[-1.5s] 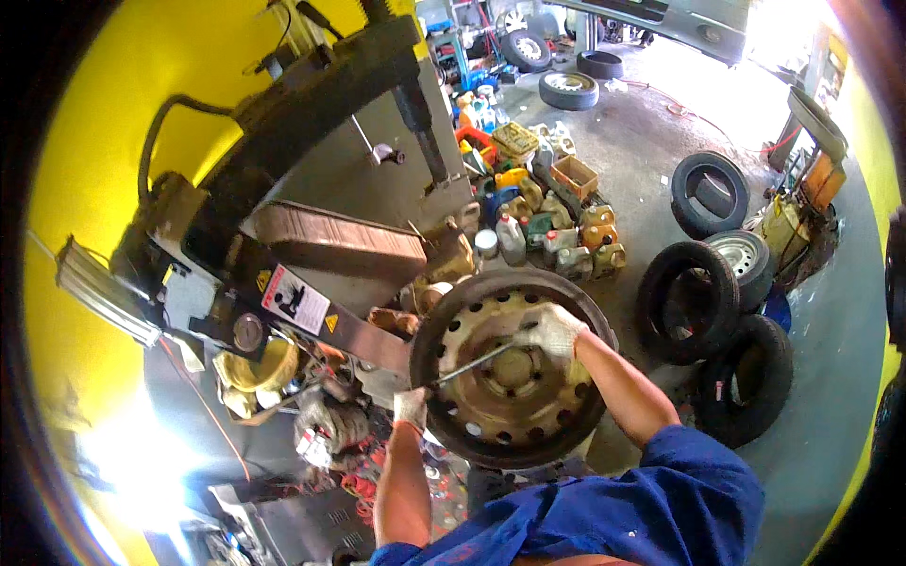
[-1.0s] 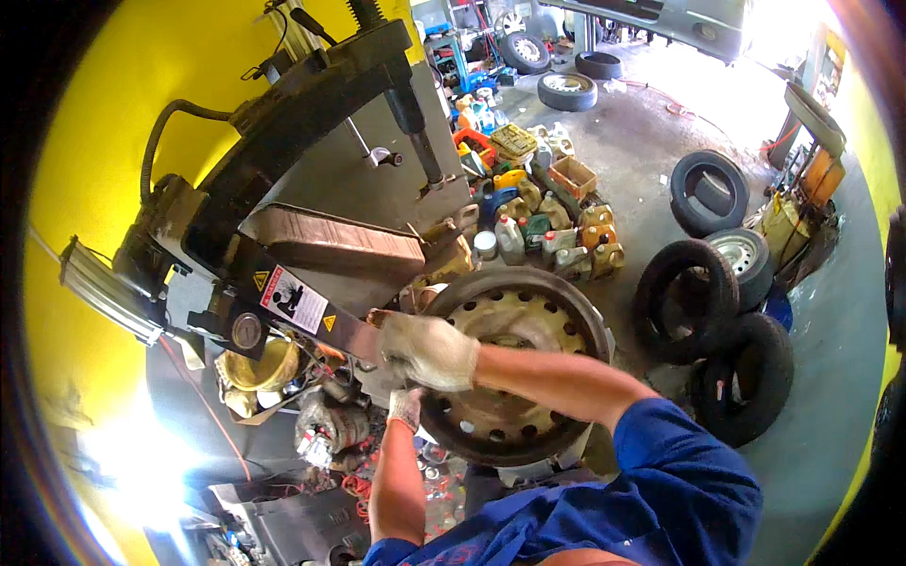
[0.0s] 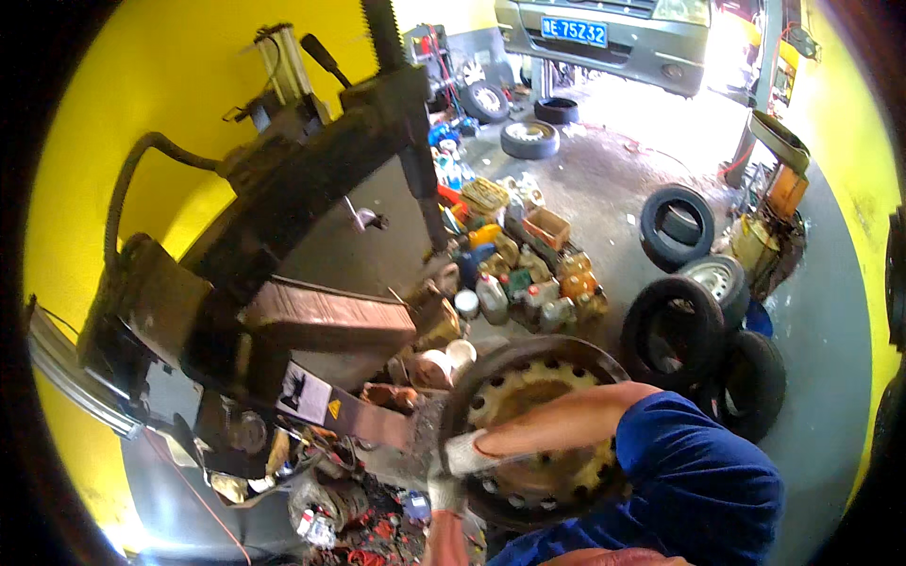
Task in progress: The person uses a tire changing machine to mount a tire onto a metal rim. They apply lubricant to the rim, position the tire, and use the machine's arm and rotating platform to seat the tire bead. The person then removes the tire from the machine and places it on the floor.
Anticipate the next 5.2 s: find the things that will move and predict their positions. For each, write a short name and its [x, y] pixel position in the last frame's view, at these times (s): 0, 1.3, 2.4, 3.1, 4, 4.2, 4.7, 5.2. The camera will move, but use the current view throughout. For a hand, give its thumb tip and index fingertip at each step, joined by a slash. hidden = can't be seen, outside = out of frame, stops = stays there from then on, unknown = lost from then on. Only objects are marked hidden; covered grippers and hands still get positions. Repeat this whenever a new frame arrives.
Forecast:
long metal rod tool: [495, 461] [521, 498] [462, 453] [478, 441] [450, 421] [450, 420] [461, 415] [461, 431]
left hand: [459, 462]/[458, 457] [467, 490]/[465, 478] [457, 468]/[452, 456] [462, 469]/[456, 461] [456, 446]/[445, 452] stops
right hand: [472, 467]/[467, 467] [493, 504]/[487, 500] [477, 465]/[469, 445] [488, 423]/[507, 409] [645, 200]/[646, 151] [707, 207]/[699, 154] [760, 122]/[762, 102] [469, 426]/[482, 391]

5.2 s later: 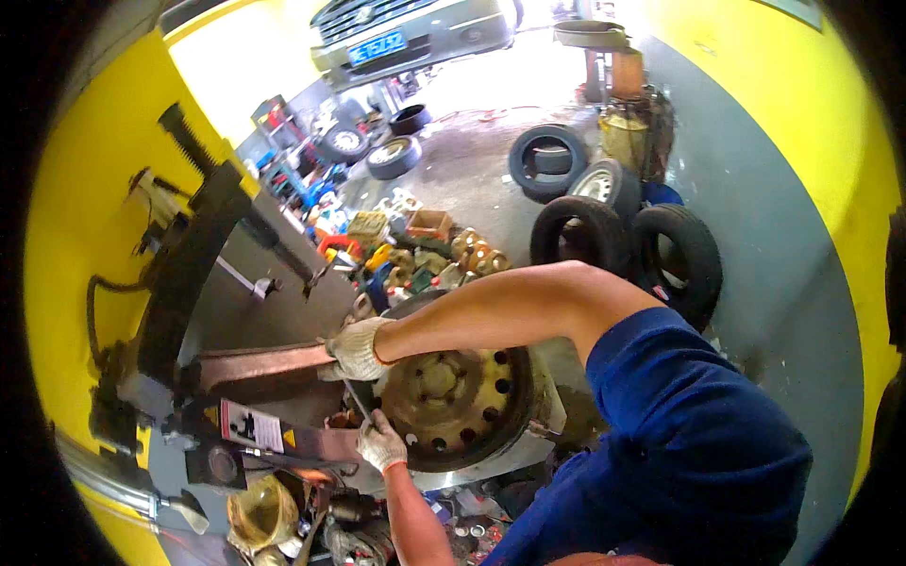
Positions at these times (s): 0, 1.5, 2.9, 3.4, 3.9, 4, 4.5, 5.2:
long metal rod tool: [355, 396] [371, 406] [370, 407] [370, 407] [370, 405] [371, 403] [373, 408] [357, 456]
left hand: [372, 414]/[373, 423] [386, 427]/[350, 423] [382, 426]/[351, 429] [384, 425]/[355, 428] [380, 425]/[351, 425] [381, 424]/[351, 422] [382, 425]/[350, 424] [358, 447]/[345, 440]
right hand: [326, 375]/[338, 352] [347, 379]/[348, 365] [356, 378]/[352, 369] [357, 384]/[352, 372] [357, 378]/[356, 374] [359, 378]/[353, 377] [354, 390]/[363, 377] [361, 453]/[338, 446]

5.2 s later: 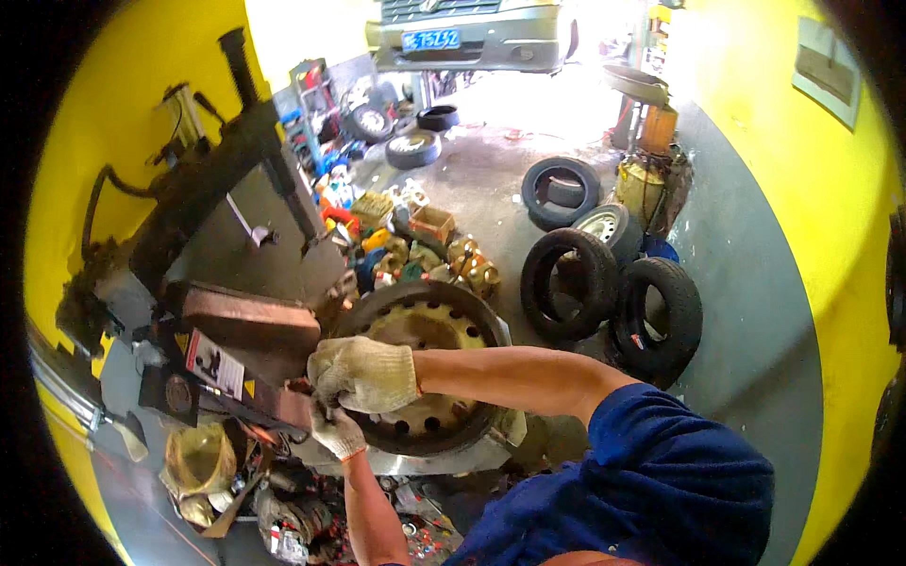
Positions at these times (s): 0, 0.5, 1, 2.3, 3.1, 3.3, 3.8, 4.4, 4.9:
long metal rod tool: [328, 406] [323, 515] [342, 510] [324, 421] [311, 422] [317, 430] [309, 413] outside outside
left hand: [328, 400]/[316, 390] [362, 496]/[367, 489] [388, 500]/[390, 495] [355, 409]/[356, 399] [371, 426]/[369, 420] [385, 438]/[378, 424] [348, 425]/[350, 420] outside outside
right hand: [340, 401]/[320, 387] [362, 394]/[357, 386] [362, 392]/[362, 390] [360, 403]/[354, 398] [356, 408]/[355, 405] [359, 416]/[359, 412] [357, 410]/[361, 408] [409, 419]/[404, 408] [428, 412]/[415, 399]

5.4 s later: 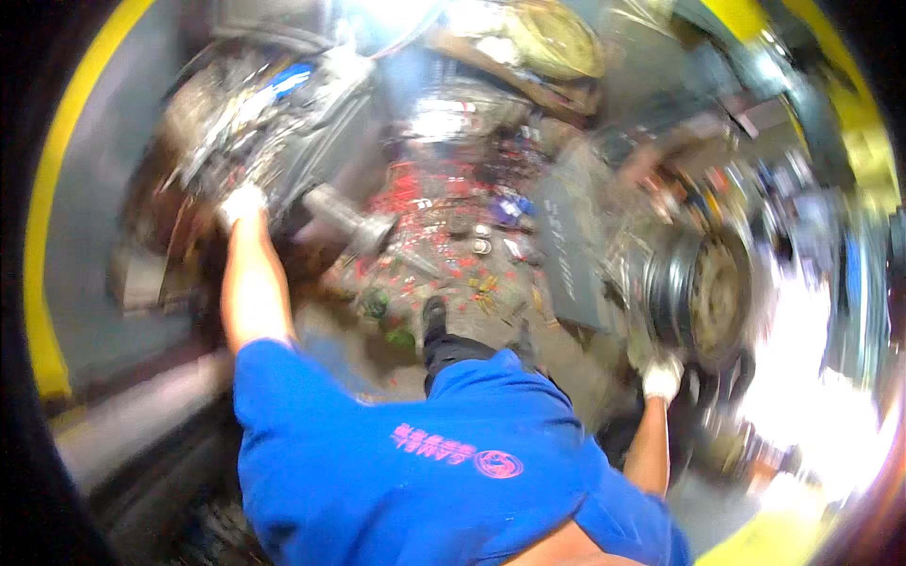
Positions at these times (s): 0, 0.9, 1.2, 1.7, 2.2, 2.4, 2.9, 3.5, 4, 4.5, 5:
black rubber tire: [684, 346] [684, 346] [684, 346] [684, 346] [684, 346] [685, 351] [683, 348] [662, 351] [676, 350] [779, 326] [785, 297]
left hand: [256, 198]/[248, 204] [594, 331]/[597, 316] [671, 315]/[673, 303] [741, 319]/[743, 308] [719, 331]/[716, 319] [702, 357]/[701, 345] [712, 340]/[706, 328] [694, 336]/[682, 335] [697, 337]/[686, 344] [798, 361]/[793, 358] [797, 378]/[801, 361]
right hand: [656, 360]/[660, 355] [589, 429]/[583, 427] [543, 480]/[541, 483] [662, 426]/[655, 427] [688, 386]/[685, 388] [697, 372]/[696, 381] [682, 373]/[677, 372] [684, 379]/[678, 368] [700, 384]/[695, 370] [781, 385]/[781, 372] [793, 371]/[798, 357]

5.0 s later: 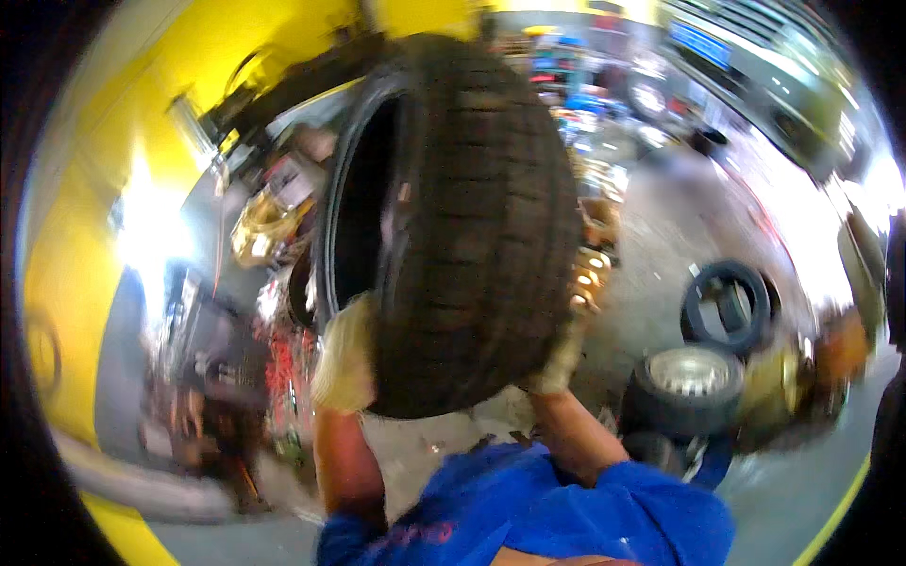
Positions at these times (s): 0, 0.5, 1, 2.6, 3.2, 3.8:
black rubber tire: [447, 226] [318, 229] [237, 255] [278, 218] [276, 228] [273, 270]
left hand: [373, 319]/[376, 285] [230, 288]/[250, 259] [144, 261]/[143, 250] [166, 166]/[162, 176] [172, 185]/[164, 179] [153, 164]/[156, 169]
right hand: [575, 303]/[539, 270] [363, 202]/[379, 201] [277, 337]/[284, 268] [257, 126]/[255, 134] [449, 366]/[452, 367] [489, 342]/[490, 341]

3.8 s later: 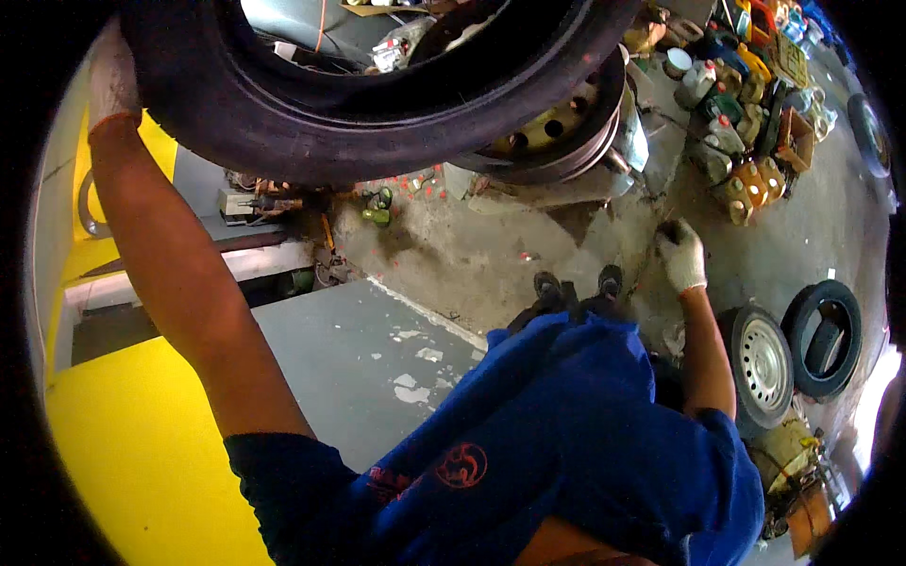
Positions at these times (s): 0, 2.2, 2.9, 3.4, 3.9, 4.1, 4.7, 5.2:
black rubber tire: [382, 42] [414, 19] [507, 55] [543, 8] [557, 14] [556, 11] [549, 43] [528, 80]
right hand: [656, 233]/[657, 229] [489, 100]/[489, 68] [616, 141]/[638, 135] outside outside outside [740, 74]/[729, 76] [753, 70]/[725, 68]

